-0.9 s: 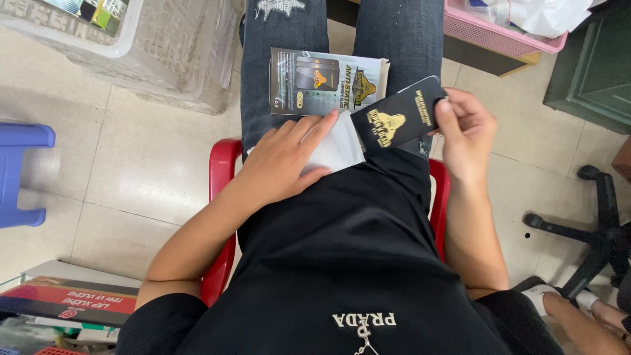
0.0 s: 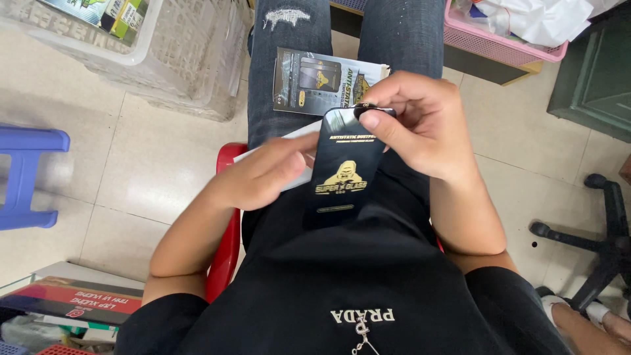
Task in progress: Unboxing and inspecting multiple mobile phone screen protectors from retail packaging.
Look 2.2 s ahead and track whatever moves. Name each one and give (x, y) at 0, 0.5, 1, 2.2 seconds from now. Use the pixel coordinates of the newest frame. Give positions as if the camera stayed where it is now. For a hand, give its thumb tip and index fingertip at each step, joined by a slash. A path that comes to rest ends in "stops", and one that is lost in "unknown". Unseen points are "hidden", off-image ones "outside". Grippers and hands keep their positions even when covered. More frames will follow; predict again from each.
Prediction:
black screen protector with gold logo: (346, 168) (380, 133) (396, 118) (329, 108)
white paper sleeve: (288, 158) (302, 155) (310, 154) (300, 173)
left hand: (304, 159)/(339, 137) (303, 172)/(310, 131) (340, 146)/(356, 118) (294, 77)/(352, 80)
right hand: (368, 114)/(366, 107) (418, 93)/(418, 94) (447, 75)/(448, 79) (328, 193)/(310, 148)

